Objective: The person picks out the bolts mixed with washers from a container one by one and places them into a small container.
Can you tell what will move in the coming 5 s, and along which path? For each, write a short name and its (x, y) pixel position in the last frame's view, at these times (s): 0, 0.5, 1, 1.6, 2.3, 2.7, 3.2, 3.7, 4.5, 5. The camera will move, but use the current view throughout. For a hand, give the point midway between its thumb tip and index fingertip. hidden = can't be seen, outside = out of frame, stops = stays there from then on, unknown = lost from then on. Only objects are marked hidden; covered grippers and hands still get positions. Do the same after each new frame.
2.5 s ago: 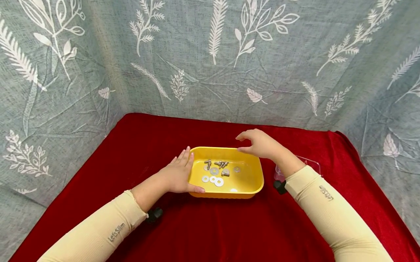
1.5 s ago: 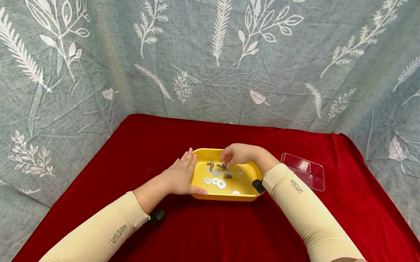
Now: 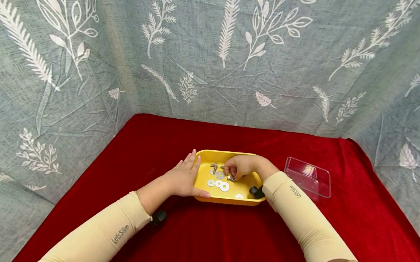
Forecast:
silver bolt: (231, 179) (231, 178) (229, 174) (226, 168) (234, 155) (240, 148) (261, 140) (288, 148) (310, 157) (312, 162)
right hand: (223, 177) (223, 178) (221, 175) (219, 170) (226, 157) (232, 150) (252, 142) (277, 149) (298, 158) (301, 163)

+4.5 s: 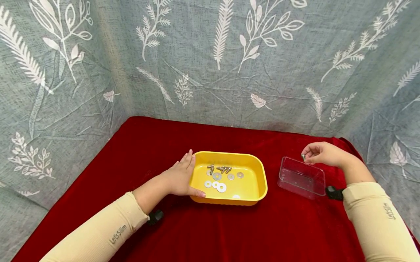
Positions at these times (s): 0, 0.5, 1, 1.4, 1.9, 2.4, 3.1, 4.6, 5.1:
silver bolt: (304, 157) (307, 162) (295, 174) stops
right hand: (293, 158) (296, 162) (295, 163) (292, 159) (280, 153) (259, 146) (230, 150) (222, 168) (220, 171)

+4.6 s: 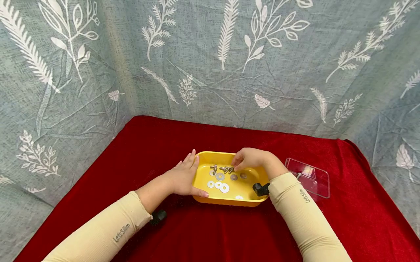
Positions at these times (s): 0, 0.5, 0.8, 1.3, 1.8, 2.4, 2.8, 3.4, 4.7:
silver bolt: (231, 170) (231, 170) (231, 170) (231, 170) (221, 173) (222, 174) (222, 175) (222, 175) (224, 164)
right hand: (225, 168) (224, 170) (220, 169) (217, 169) (216, 173) (216, 174) (215, 176) (216, 177) (217, 165)

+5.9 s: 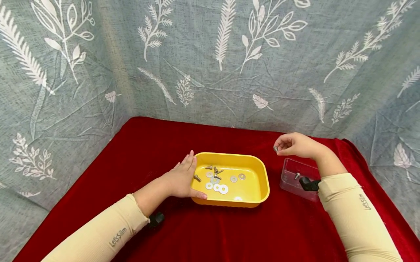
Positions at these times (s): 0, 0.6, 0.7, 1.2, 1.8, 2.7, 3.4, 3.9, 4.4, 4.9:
silver bolt: (276, 150) (303, 159) (306, 160) (312, 165) (288, 176) stops
right hand: (266, 152) (291, 160) (294, 161) (300, 165) (299, 165) (281, 156) (247, 149) (224, 153) (214, 162) (211, 166)

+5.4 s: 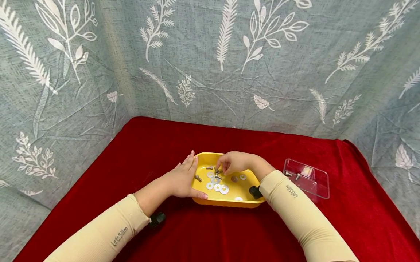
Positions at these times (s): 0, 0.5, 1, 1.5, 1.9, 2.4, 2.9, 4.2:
thin silver bolt: (218, 178) (218, 178) (219, 178) (221, 177) (221, 177) (221, 177) (222, 175) (242, 152)
right hand: (213, 171) (212, 175) (211, 178) (212, 179) (214, 179) (214, 179) (214, 174) (233, 154)

